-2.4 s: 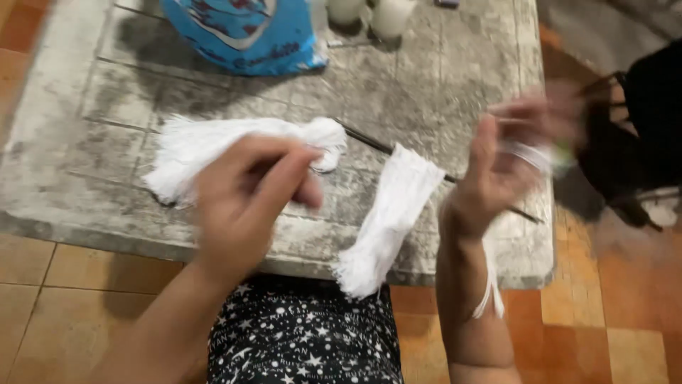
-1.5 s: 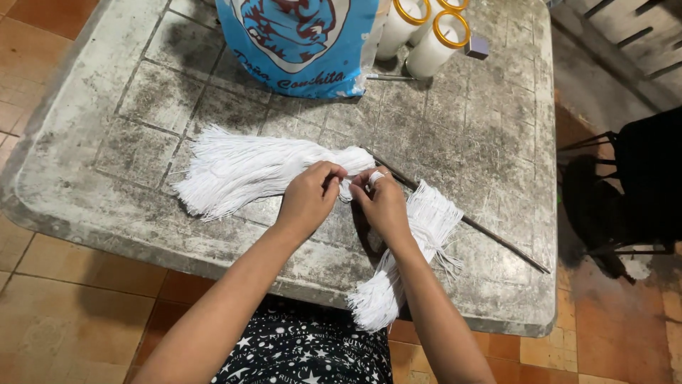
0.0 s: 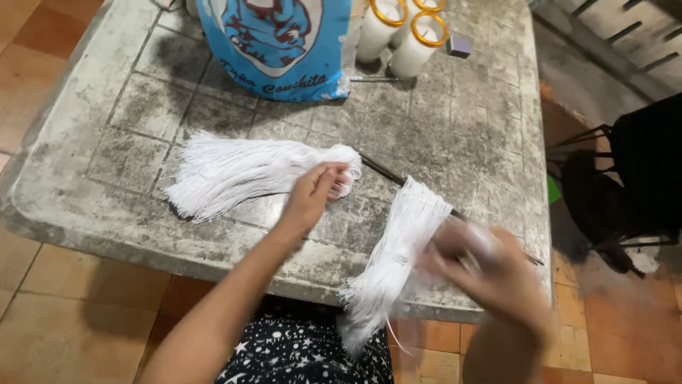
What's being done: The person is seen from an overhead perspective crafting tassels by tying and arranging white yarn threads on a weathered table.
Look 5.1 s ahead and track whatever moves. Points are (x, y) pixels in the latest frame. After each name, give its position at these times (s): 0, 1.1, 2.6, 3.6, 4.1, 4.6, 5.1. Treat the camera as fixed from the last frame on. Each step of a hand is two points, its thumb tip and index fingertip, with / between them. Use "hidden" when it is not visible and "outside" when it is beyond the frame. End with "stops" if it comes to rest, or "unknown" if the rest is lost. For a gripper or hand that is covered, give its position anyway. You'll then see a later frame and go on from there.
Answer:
small bunch of looped white yarn: (480, 241) (418, 205) (381, 215) (418, 201) (386, 191) (416, 212) (417, 205)
white yarn strand: hidden (342, 221) (335, 219) (357, 207) (352, 215) (350, 253) (386, 220)
left hand: (334, 171)/(351, 170) (283, 233)/(285, 225) (354, 223)/(359, 197) (336, 213)/(341, 209) (344, 236)/(352, 236) (371, 234)/(376, 223) (387, 233)/(377, 225)
right hand: (432, 255)/(435, 247) (391, 212)/(397, 203) (343, 226)/(345, 219) (384, 212)/(387, 205) (341, 213)/(345, 215) (375, 230)/(380, 222) (382, 212)/(388, 208)

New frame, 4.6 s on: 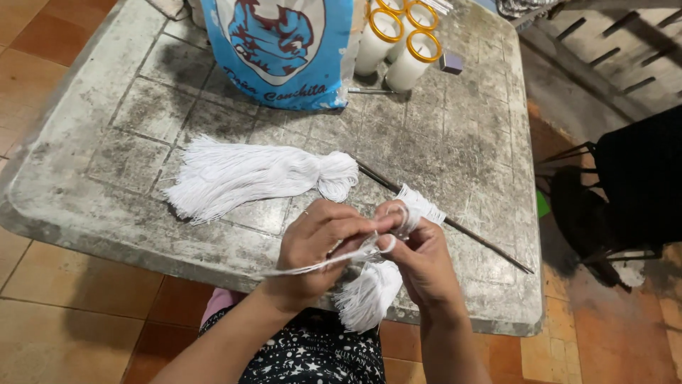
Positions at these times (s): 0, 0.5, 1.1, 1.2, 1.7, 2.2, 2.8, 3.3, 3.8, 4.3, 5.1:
small bunch of looped white yarn: (409, 219) (410, 213) (399, 220) (392, 220) (361, 259) (406, 221) (366, 251) (392, 227) (402, 227) (350, 254) (343, 252)
white yarn strand: (346, 256) (380, 226) (374, 221) (375, 224) (367, 232) (378, 226) (388, 219) hidden hidden hidden hidden
left hand: (367, 237)/(372, 227) (381, 238)/(372, 231) (373, 228)/(369, 228) (370, 226)/(369, 229) (351, 215)/(357, 223) (371, 225)/(367, 234) (368, 215)/(368, 214) (364, 241)/(356, 246) (359, 253)/(362, 265) (323, 179)/(331, 175) (320, 183)/(329, 179)
right hand: (371, 235)/(374, 228) (376, 219)/(382, 216) (382, 224)/(375, 230) (380, 224)/(373, 232) (380, 232)/(373, 236) (378, 234)/(370, 227) (401, 215)/(390, 227) (419, 202)/(404, 187) (444, 198)/(426, 190) (345, 197)/(347, 188) (335, 198)/(338, 197)

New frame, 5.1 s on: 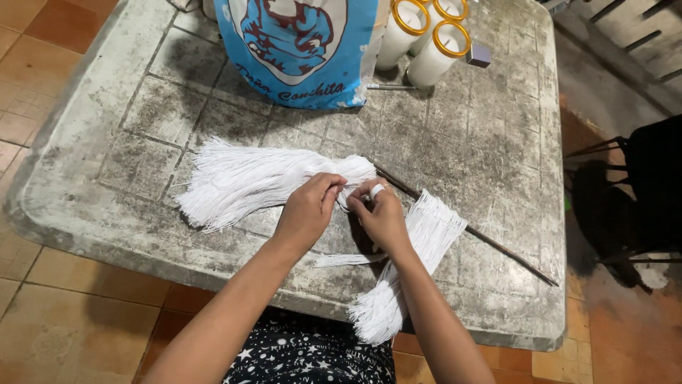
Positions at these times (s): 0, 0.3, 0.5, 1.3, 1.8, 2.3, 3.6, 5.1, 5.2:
small bunch of looped white yarn: (357, 259) (365, 259) (362, 258) (453, 351) (476, 205) (452, 213) (354, 220) (438, 242) (439, 258)
white yarn strand: hidden hidden hidden hidden (396, 235) (347, 235) (326, 224) (401, 252) (377, 260)
left hand: (335, 188)/(345, 183) (332, 188)/(342, 182) (333, 189)/(344, 183) (331, 186)/(343, 182) (362, 255)/(383, 237) (273, 224)/(284, 212) (324, 216)/(320, 210) (387, 257)/(383, 259) (391, 259)/(386, 257)
right hand: (350, 201)/(354, 200) (369, 198)/(369, 197) (349, 202)/(355, 197) outside (436, 221)/(443, 212) (415, 224)/(426, 215) (325, 236)/(328, 228) (386, 255)/(386, 241) (391, 272)/(392, 260)

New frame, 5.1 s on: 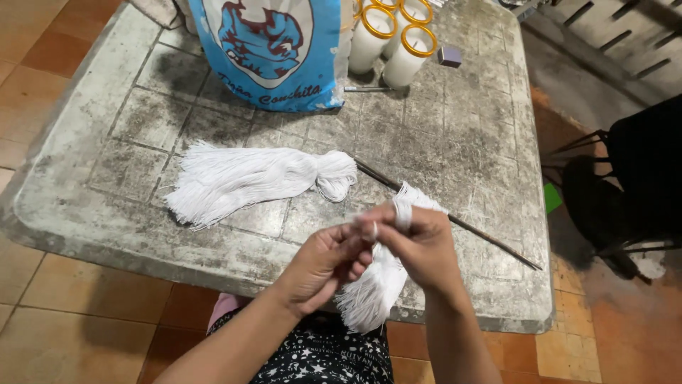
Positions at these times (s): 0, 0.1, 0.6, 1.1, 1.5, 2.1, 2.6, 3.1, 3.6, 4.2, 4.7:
wooden stick with hanging white yarn: (420, 203) (420, 203) (420, 203) (420, 203) (420, 203) (420, 203) (420, 203) (420, 203) (420, 203) (420, 203) (436, 220)
small bunch of looped white yarn: (403, 214) (404, 228) (415, 217) (405, 222) (400, 218) (369, 252) (369, 251) (377, 226) (357, 239) (469, 324) (451, 319)
white yarn strand: (373, 229) (350, 237) (346, 227) (378, 225) (379, 218) (364, 224) (366, 222) hidden hidden hidden hidden
left hand: (361, 236)/(360, 240) (364, 237)/(361, 237) (374, 238)/(375, 238) (375, 220)/(370, 221) (376, 226)/(377, 220) (353, 213)/(356, 217) (359, 220)/(361, 226) (363, 220)/(371, 208) (338, 243)/(345, 260) (416, 218)/(412, 217) (411, 204)/(425, 202)
right hand: (357, 230)/(356, 217) (361, 245)/(363, 234) (377, 224)/(382, 219) (373, 230)/(378, 228) (385, 217)/(379, 224) (377, 226)/(372, 230) (378, 217)/(368, 216) (357, 239)/(354, 239) (386, 234)/(379, 246) (498, 319)/(485, 320) (469, 289)/(463, 293)

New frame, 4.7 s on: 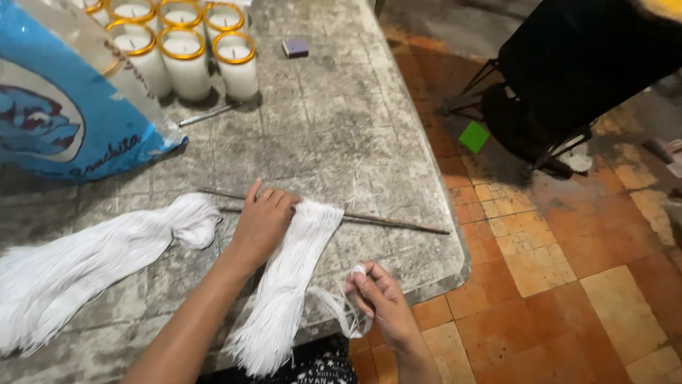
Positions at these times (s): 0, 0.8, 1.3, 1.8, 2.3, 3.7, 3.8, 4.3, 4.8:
wooden stick with hanging white yarn: (318, 217) (244, 258) (281, 253) (338, 258) (310, 202) (245, 216) stops
small bunch of looped white yarn: (346, 315) (381, 298) (341, 302) hidden hidden hidden hidden hidden hidden
left hand: (287, 211)/(300, 203) (196, 266)/(209, 249) (245, 260)/(252, 240) (313, 252)/(321, 236) (286, 191)/(307, 180) (187, 245)/(189, 240) (185, 243)/(186, 238) (191, 243)/(200, 231) (194, 240)/(202, 225)
right hand: (356, 277)/(352, 283) (428, 234)/(411, 234) (368, 243)/(355, 236) (350, 262)/(327, 249) outside (198, 243)/(202, 238) (197, 237)/(201, 233) (197, 257)/(199, 248) outside

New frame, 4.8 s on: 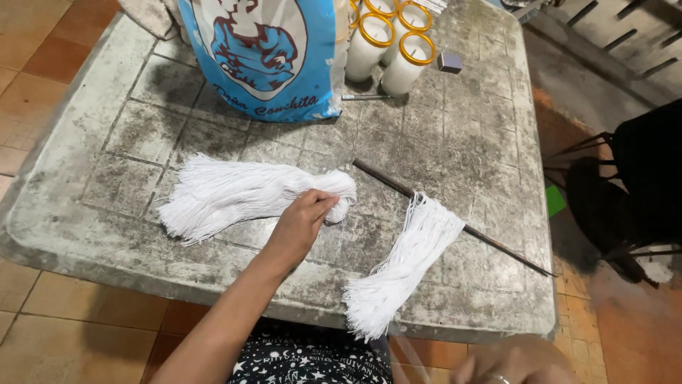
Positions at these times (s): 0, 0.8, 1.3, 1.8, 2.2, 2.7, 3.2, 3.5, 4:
white yarn strand: (407, 352) (347, 230) (322, 258) (329, 243) (326, 249) (331, 238) (324, 234) (325, 232) (338, 241)
left hand: (331, 211)/(341, 201) (277, 241)/(293, 227) (292, 222)/(298, 215) (329, 232)/(328, 233) (329, 233)/(331, 229) (328, 236)/(328, 217) (328, 237)/(318, 220) (330, 238)/(321, 217) (337, 245)/(330, 212)
right hand: outside (435, 220)/(436, 208) (318, 246)/(320, 245) (317, 258)/(322, 255) (323, 265)/(326, 236) (348, 234)/(344, 234) (341, 239)/(334, 240) (331, 248)/(331, 238) (353, 236)/(348, 232)

